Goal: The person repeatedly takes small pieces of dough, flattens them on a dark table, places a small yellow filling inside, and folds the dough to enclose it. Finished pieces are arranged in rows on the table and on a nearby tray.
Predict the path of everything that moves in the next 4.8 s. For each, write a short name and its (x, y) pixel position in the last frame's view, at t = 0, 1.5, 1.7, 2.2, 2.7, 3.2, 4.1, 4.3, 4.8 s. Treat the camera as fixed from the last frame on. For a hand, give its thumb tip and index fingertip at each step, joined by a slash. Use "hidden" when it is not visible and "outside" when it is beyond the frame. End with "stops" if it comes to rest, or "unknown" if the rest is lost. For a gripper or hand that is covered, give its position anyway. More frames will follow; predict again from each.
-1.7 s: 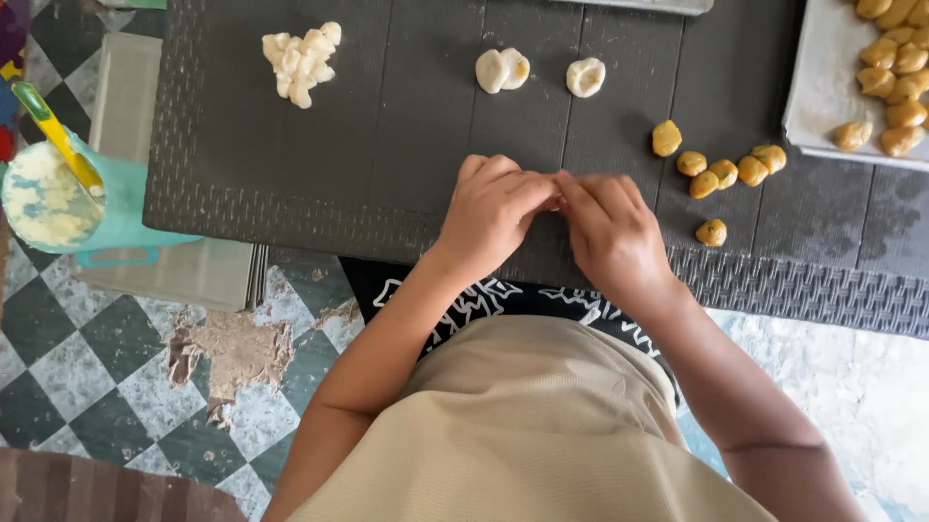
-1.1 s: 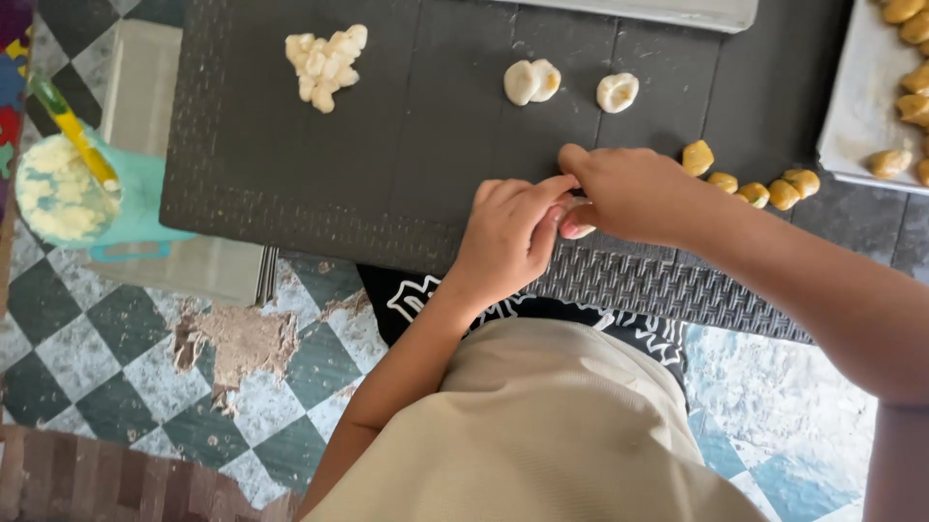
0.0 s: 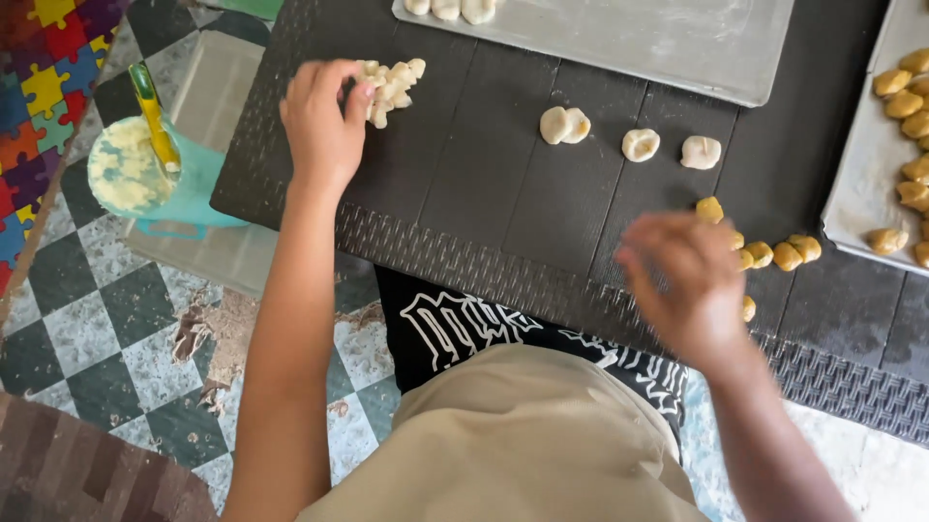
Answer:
white dough piece: hidden (597, 265) (596, 262) (596, 263) (595, 265) (602, 264) (635, 286) (618, 271) (605, 273)
yellow filling ball: (708, 210) (708, 210) (708, 210) (644, 236) (630, 248) (616, 260) hidden hidden hidden
left hand: (361, 90)/(362, 74) (588, 310)/(602, 244) (587, 316)/(603, 250) (600, 259)/(591, 256) (598, 254)/(593, 252) (602, 270)/(601, 262) (661, 303)/(673, 275) (635, 275)/(638, 257) (610, 276)/(609, 257)
right hand: (626, 248)/(630, 238) (580, 309)/(604, 259) (595, 293)/(613, 244) (659, 245)/(645, 229) (639, 262)/(631, 242) (609, 263)/(628, 229) (646, 290)/(642, 284) (630, 287)/(624, 267) (621, 268)/(634, 235)

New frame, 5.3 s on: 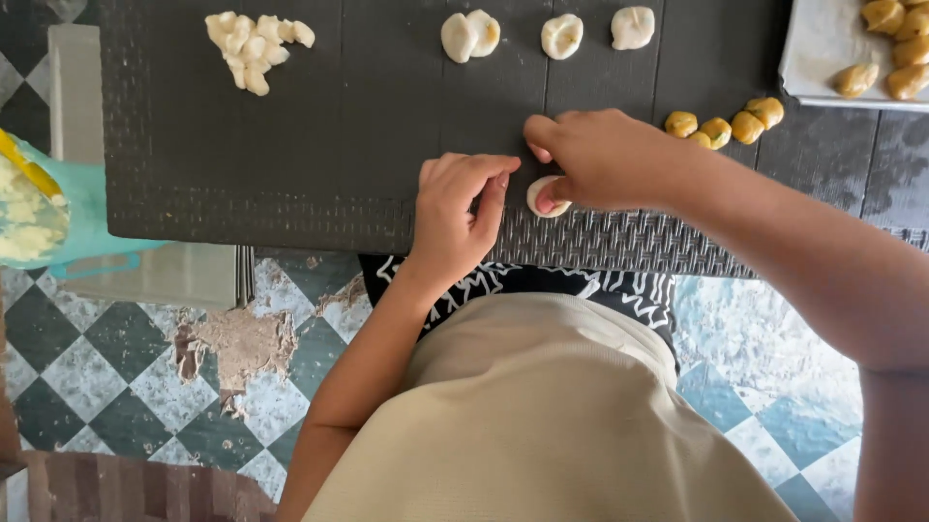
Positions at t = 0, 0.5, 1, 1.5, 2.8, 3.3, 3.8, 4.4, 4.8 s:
white dough piece: (547, 196) (575, 182) outside stops
white dough piece: hidden hidden hidden (560, 228) (546, 197) (541, 196) (548, 200) (533, 202) (559, 196)
yellow filling ball: (705, 196) (705, 196) (705, 196) (705, 196) (705, 196) (700, 195) (557, 198) stops
left hand: (501, 174)/(518, 166) (499, 179)/(518, 171) (287, 23)/(303, 32) (553, 211)/(568, 176) (548, 260)/(545, 185) (547, 257)/(544, 199) (547, 189)/(539, 186) (532, 208)/(526, 198) (549, 207)/(556, 185)
right hand: (535, 208)/(541, 153) (561, 175)/(555, 162) (543, 225)/(557, 220) (550, 205)/(547, 191) (537, 256)/(543, 208) (681, 207)/(707, 180) (552, 213)/(563, 196) (536, 206)/(532, 185) (548, 218)/(560, 179)

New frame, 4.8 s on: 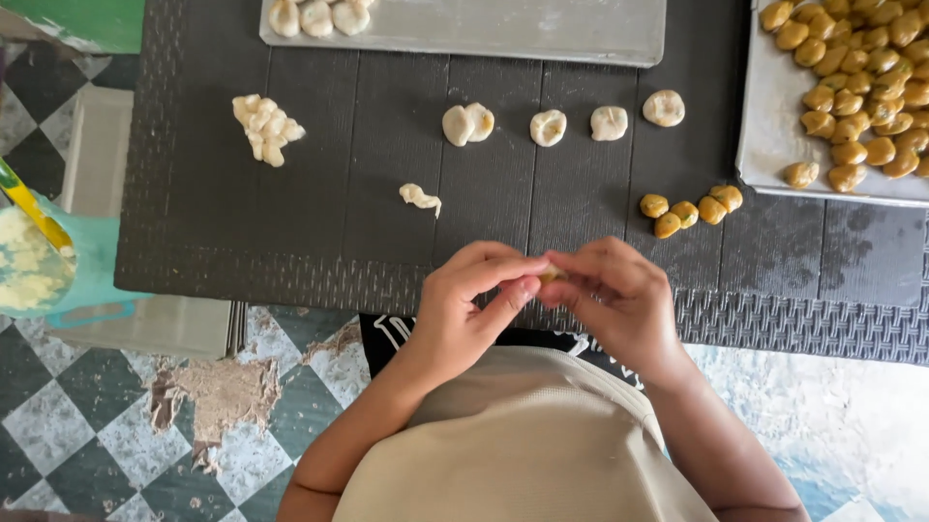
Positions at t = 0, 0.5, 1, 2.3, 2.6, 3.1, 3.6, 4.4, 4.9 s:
white dough piece: (549, 273) (545, 254) (541, 261) (575, 122) stops
white dough piece: (420, 197) (420, 197) (420, 197) (500, 231) (540, 263) (538, 243) (581, 264) (546, 282) (558, 303)
left hand: (540, 284)/(547, 266) (554, 270)/(551, 243) (539, 262)/(532, 258) (500, 245)/(497, 220) (525, 274)/(531, 251) (418, 241)/(417, 234) (477, 264)/(476, 224) (542, 289)/(551, 269) (480, 273)/(488, 266)
right hand: (539, 291)/(550, 258) (556, 254)/(547, 244) (542, 255)/(535, 240) (532, 229)/(537, 200) (538, 281)/(536, 254) (601, 267)/(594, 243) (605, 282)/(597, 249) (529, 300)/(532, 264) (536, 315)/(529, 305)

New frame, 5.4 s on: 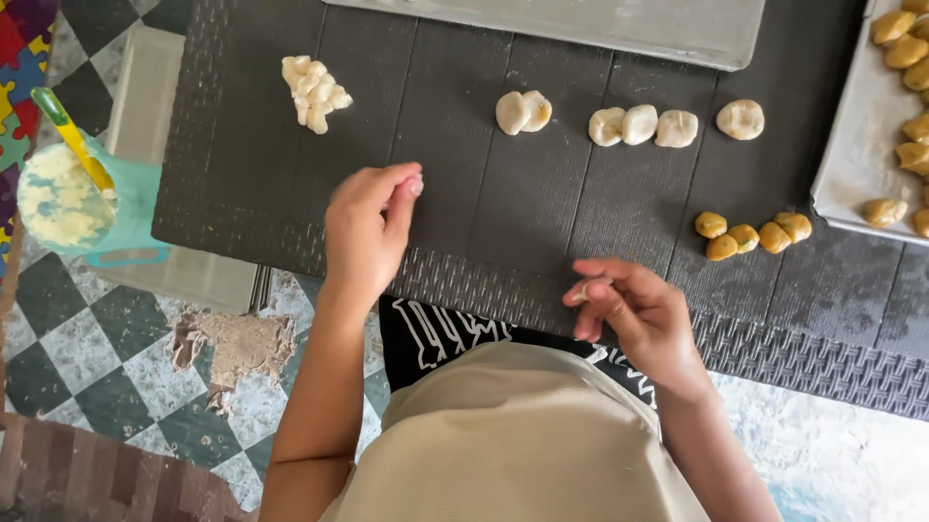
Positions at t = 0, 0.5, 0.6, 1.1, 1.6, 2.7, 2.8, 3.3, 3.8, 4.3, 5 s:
white dough piece: (586, 290) (582, 283) (583, 283) (568, 269) (554, 255) (556, 255) (558, 247) (542, 263) (570, 285) (559, 265) (548, 263)
white dough piece: (417, 180) (486, 220) (461, 178) (451, 166) stops
yellow filling ball: (710, 225) (710, 225) (710, 225) (710, 225) hidden (586, 267) (553, 266) (545, 268) (572, 291) (557, 276) hidden
left hand: (417, 181)/(420, 170) (489, 230)/(502, 215) (477, 220)/(488, 192) (552, 300)/(547, 241) (541, 315)/(550, 266) (543, 257)/(540, 256) (547, 250)/(540, 248) (541, 267)/(542, 254) (546, 308)/(551, 269) (547, 266)/(550, 254) (534, 248)/(551, 234)
right hand: (592, 289)/(579, 272) (572, 303)/(576, 264) (565, 293)/(566, 271) (531, 278)/(544, 255) (639, 240)/(643, 196) (587, 277)/(585, 258) (558, 276)/(559, 266) (545, 268)/(557, 255) (573, 290)/(576, 267) (547, 300)/(557, 262) (555, 262)/(550, 260)

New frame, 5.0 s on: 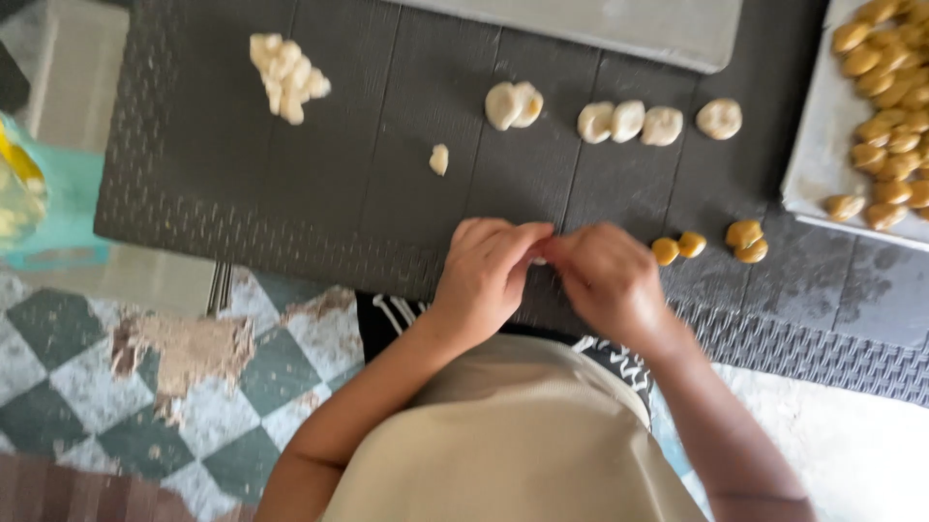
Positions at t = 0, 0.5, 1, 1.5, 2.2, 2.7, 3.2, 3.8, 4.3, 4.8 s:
white dough piece: (539, 258) (547, 268) (531, 275) (732, 138) (697, 139) stops
white dough piece: (438, 160) (438, 160) (438, 160) (438, 160) (569, 250) (570, 257) (572, 246) (579, 244) (580, 283) (608, 258)
left hand: (529, 243)/(548, 230) (523, 249)/(536, 229) (432, 192)/(429, 161) (446, 180)/(424, 133) (560, 261)/(592, 231) (582, 317)/(585, 243) (575, 292)/(585, 251) (563, 247)/(563, 247) (575, 281)/(590, 269) (613, 293)/(619, 263)
right hand: (553, 258)/(548, 256) (542, 256)/(542, 223) (527, 271)/(539, 260) (672, 201)/(716, 166) (588, 256)/(598, 237) (575, 290)/(594, 245) (701, 262)/(700, 246) (587, 280)/(580, 274) (567, 300)/(586, 258) (609, 272)/(612, 262)

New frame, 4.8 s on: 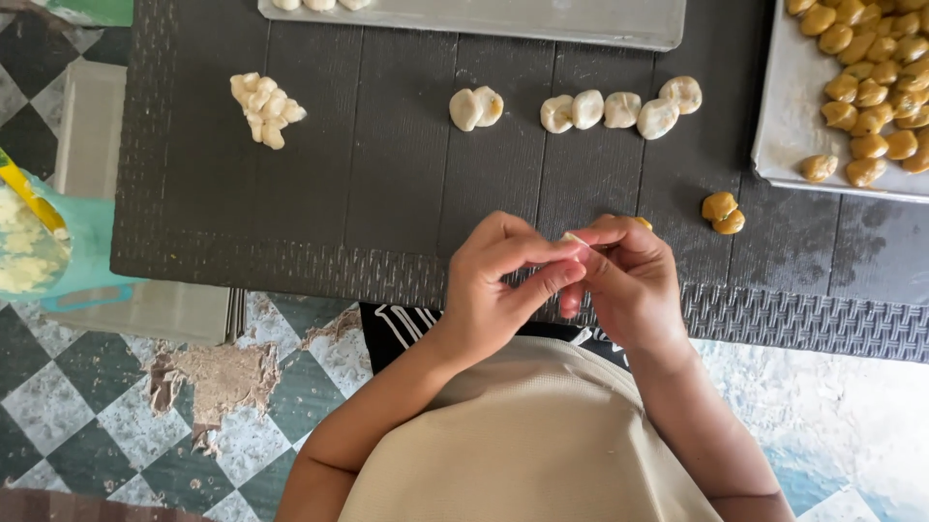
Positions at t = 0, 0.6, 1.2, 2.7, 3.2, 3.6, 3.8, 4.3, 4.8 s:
white dough piece: (573, 241) (547, 238) (544, 248) (594, 147) stops
white dough piece: hidden hidden hidden (288, 112) (518, 236) (538, 235) (548, 234) (540, 250) (538, 256)
left hand: (573, 271)/(572, 242) (542, 241)/(541, 241) (512, 235)/(538, 211) (278, 99)/(283, 105) (526, 259)/(527, 218) (545, 262)/(561, 236) (517, 254)/(538, 229) (546, 317)/(543, 242) (543, 311)/(548, 261)
right hand: (575, 254)/(578, 244) (554, 234)/(549, 217) (532, 248)/(549, 205) (545, 279)/(543, 259) (552, 268)/(556, 239) (544, 255)/(551, 242) (542, 239)/(545, 219) (533, 304)/(538, 260) (657, 239)/(639, 215)

